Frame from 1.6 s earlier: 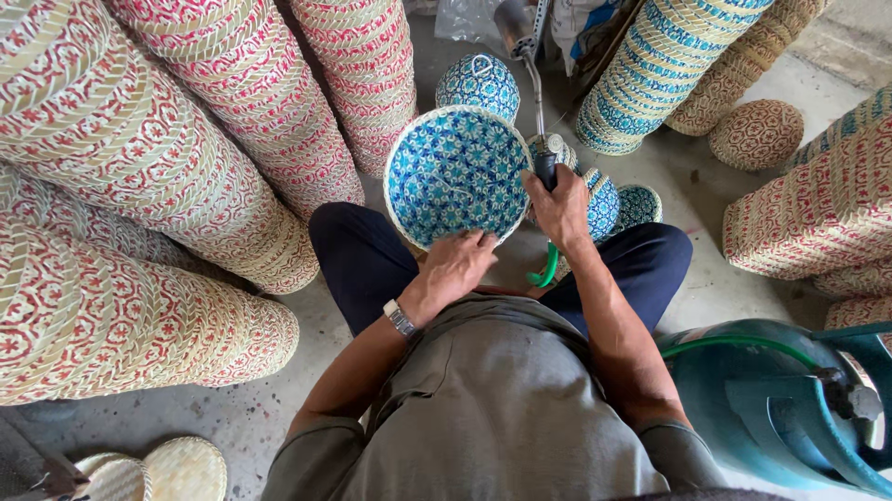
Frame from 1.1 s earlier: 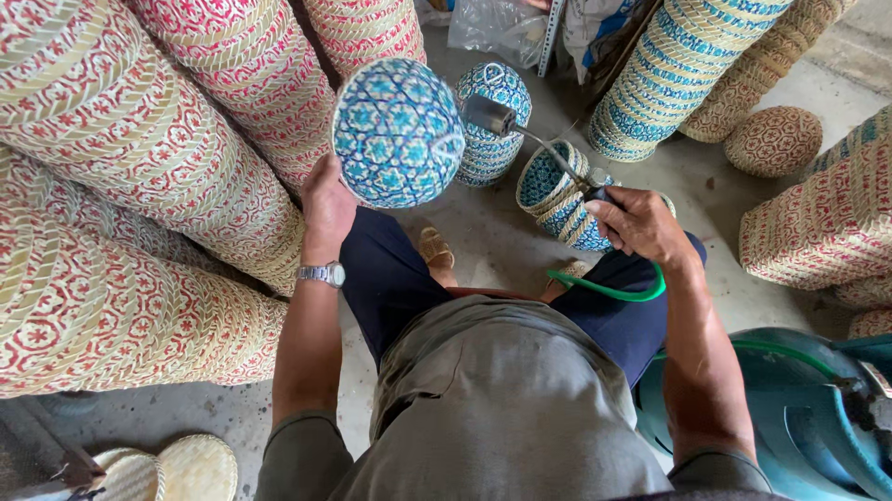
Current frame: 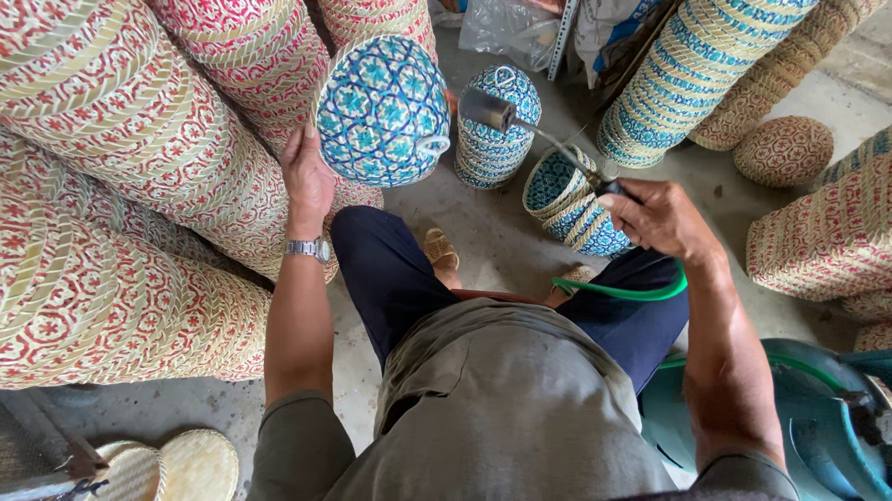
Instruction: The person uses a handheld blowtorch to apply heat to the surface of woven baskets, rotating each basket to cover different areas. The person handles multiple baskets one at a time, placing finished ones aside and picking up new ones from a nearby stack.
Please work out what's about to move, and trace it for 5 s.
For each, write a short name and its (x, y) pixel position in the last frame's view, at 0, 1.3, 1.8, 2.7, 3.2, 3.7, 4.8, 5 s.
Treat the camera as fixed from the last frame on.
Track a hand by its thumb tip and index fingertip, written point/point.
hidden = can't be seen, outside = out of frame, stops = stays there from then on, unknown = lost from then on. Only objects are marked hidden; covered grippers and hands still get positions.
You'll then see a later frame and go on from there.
gas blowtorch with green hose: (546, 139) (595, 87) (610, 63) (593, 55) (597, 55) (621, 53) (606, 127) (583, 152)
blue woven dome basket: (382, 111) (424, 142) (465, 119) (494, 88) (498, 95) (503, 103) stops
nested stack of blue woven baskets: (562, 188) (562, 188) (562, 188) (562, 188) (562, 188) (562, 188) (528, 184) (527, 190)
left hand: (306, 130)/(320, 129) (370, 152)/(372, 143) (419, 129)/(429, 118) (505, 93)/(483, 65) (501, 69)/(493, 53) (551, 163)/(545, 147) (546, 220)/(543, 231) (548, 215)/(545, 231)
right hand: (604, 202)/(613, 222) (618, 162)/(621, 177) (623, 129)/(622, 153) (602, 109)/(599, 125) (605, 109)/(602, 122) (621, 104)/(616, 116) (585, 185)/(609, 189) (553, 213)/(592, 212)

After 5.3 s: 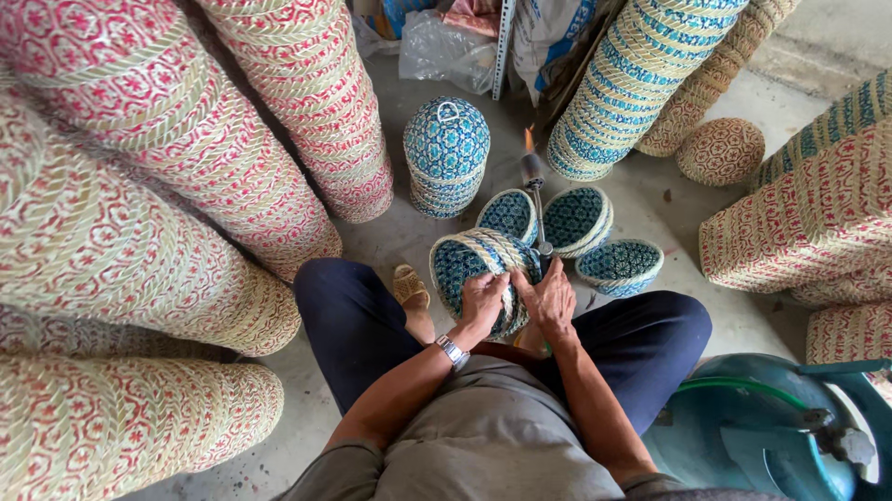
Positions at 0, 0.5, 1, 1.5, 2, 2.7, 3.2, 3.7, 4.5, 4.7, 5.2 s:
gas blowtorch with green hose: (537, 202) (555, 181) (497, 212) (494, 226) (504, 215) (511, 209) (512, 219) (467, 255) (486, 195) (526, 214) (485, 244)
blue woven dome basket: (513, 273) (400, 189) (328, 181) (324, 152) (325, 166) (349, 182) (350, 159) (345, 158) (384, 197) (359, 186) (340, 173)
nested stack of blue woven baskets: (472, 278) (462, 357) stops
left hand: (505, 274)/(500, 292) (361, 200)/(367, 192) (228, 181)/(258, 166) (235, 182)/(261, 152) (218, 143)/(240, 170) (272, 151)/(285, 180) (283, 177)/(297, 160) (294, 180)/(306, 159) (327, 199)/(340, 187) (287, 204)/(300, 187) (294, 198)/(301, 180)
right hand: (514, 272)/(552, 268) (574, 256)/(578, 276) (552, 278)/(568, 294) (548, 294)/(564, 307) (566, 287)/(582, 309) (566, 276)/(586, 283) (560, 295)/(581, 292) (539, 306)/(554, 297) (564, 254)/(580, 252) (569, 262)/(585, 270) (547, 288)/(557, 281)

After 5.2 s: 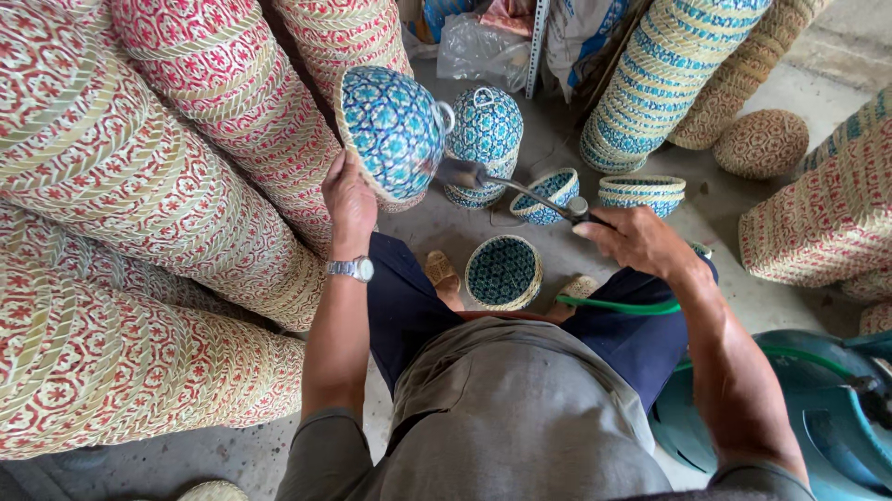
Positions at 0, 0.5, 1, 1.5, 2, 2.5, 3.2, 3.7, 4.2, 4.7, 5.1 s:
gas blowtorch with green hose: (523, 189) (533, 155) (549, 148) (531, 118) (583, 84) (553, 124) (485, 215) (469, 218) (524, 189) (488, 210) (564, 185)
blue woven dome basket: (390, 134) (412, 139) (383, 124) (415, 128) (493, 159) (518, 236) (395, 142) (403, 145) (387, 138) (450, 147) (424, 144)
left hand: (350, 154)/(355, 140) (373, 160)/(375, 145) (401, 197)/(411, 186) (429, 206)/(435, 195) (514, 241)/(521, 221) (461, 213)/(451, 195) (386, 204)/(366, 189) (400, 208)/(375, 191) (395, 203)/(373, 188) (420, 202)/(406, 185) (398, 194)/(392, 180)
right hand: (581, 226)/(590, 223) (596, 210)/(614, 221) (592, 197)/(610, 201) (566, 175)/(587, 180) (554, 186)/(576, 195) (574, 205)/(596, 201) (532, 250)/(543, 239) (515, 250)/(523, 237) (568, 240)/(581, 247) (529, 235)/(540, 230) (600, 234)/(610, 239)

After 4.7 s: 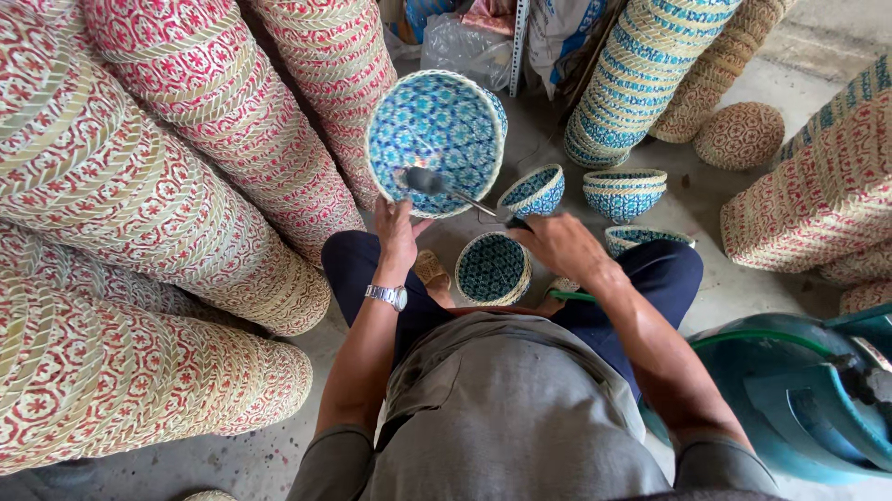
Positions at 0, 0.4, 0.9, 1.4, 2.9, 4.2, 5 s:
gas blowtorch with green hose: (474, 203) (549, 176) (537, 120) (478, 188) (519, 183) (523, 156) (558, 94)
blue woven dome basket: (435, 143) (410, 141) (446, 195) (440, 136) (375, 133) (378, 133) (404, 127)
left hand: (407, 199)/(392, 182) (385, 191)/(378, 178) (385, 189)/(385, 206) (378, 167)/(376, 157) (388, 181)/(384, 174) (383, 181)/(383, 173) (401, 182)/(400, 175)
right hand: (516, 227)/(527, 222) (585, 224)/(595, 229) (554, 192)/(574, 196) (532, 231)/(550, 229) (572, 224)/(588, 235) (580, 208)/(596, 221) (588, 165)/(595, 182)

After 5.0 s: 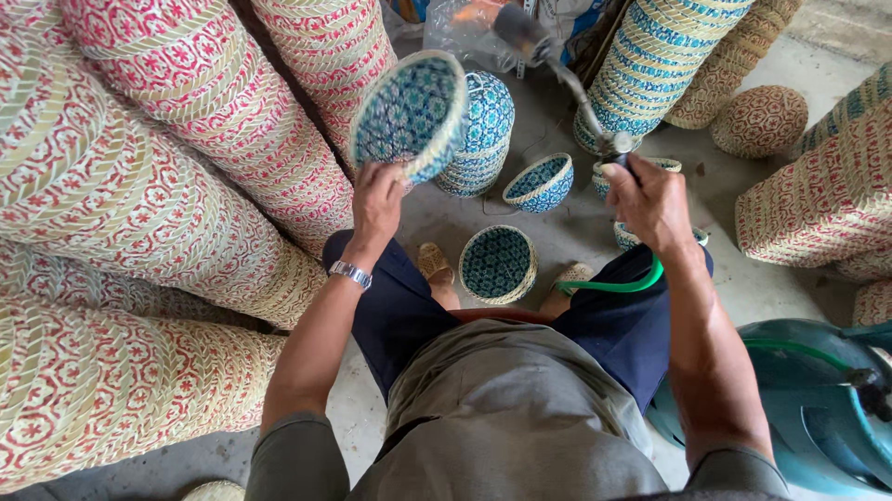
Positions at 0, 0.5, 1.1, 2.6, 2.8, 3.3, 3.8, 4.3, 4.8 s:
gas blowtorch with green hose: (576, 90) (622, 67) (583, 44) (602, 50) (609, 47) (618, 57) (562, 98) (562, 112) (553, 139)
blue woven dome basket: (408, 120) (465, 82) (462, 107) (472, 99) stops
blue woven dome basket: (538, 182) (538, 182) (538, 182) (525, 176) (531, 190) (521, 122) (428, 95) (384, 89) (377, 61)
left hand: (405, 179)/(404, 171) (431, 115)/(435, 110) (436, 121)/(420, 126) (535, 198)/(530, 179) (531, 194)/(530, 195) (491, 104)/(494, 116) (373, 70)/(372, 91) (297, 81)/(318, 80) (304, 97)/(326, 72)
right hand: (606, 169)/(612, 186) (634, 136)/(631, 162) (600, 101)/(599, 124) (608, 96)/(607, 113) (614, 97)/(611, 113) (636, 108)/(630, 133) (625, 155)/(635, 175) (627, 174)/(638, 195) (608, 201)/(618, 226)

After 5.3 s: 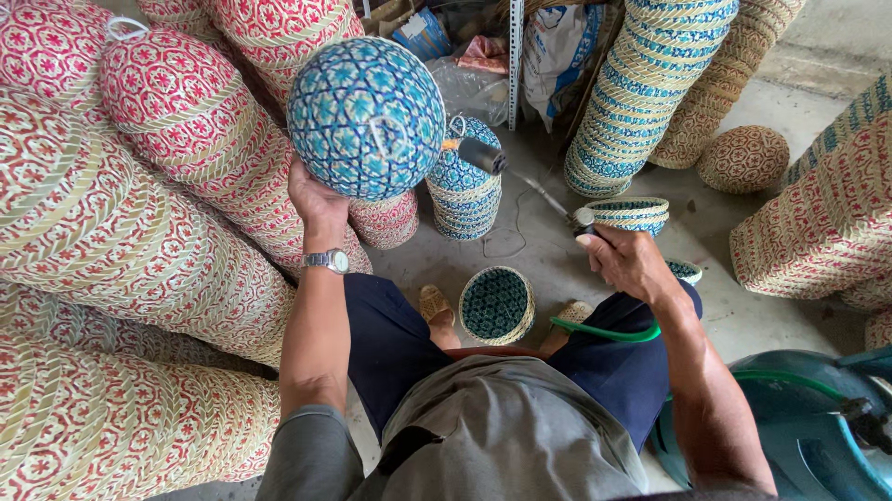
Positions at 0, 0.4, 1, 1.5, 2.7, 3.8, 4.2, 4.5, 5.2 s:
gas blowtorch with green hose: (537, 189) (529, 182) (515, 187) (494, 227) (521, 162) (553, 102) (519, 141) (522, 139) (468, 246)
blue woven dome basket: (367, 120) (362, 137) (368, 138) (369, 141) (349, 134) (486, 200) (507, 260) (492, 242) (372, 169)
left hand: (294, 152)/(314, 132) (290, 141)/(302, 155) (306, 156)/(322, 152) (317, 170)/(328, 155) (378, 215)/(388, 197) (514, 286)/(517, 252) (461, 230)/(447, 206) (435, 243)/(438, 243) (374, 236)/(351, 220)
right hand: (581, 243)/(593, 262) (581, 231)/(595, 253) (566, 246)/(583, 261) (556, 261)/(566, 268) (573, 212)/(588, 216) (547, 191)/(574, 191) (549, 215)/(567, 204) (553, 208)/(570, 205) (523, 278)/(539, 272)

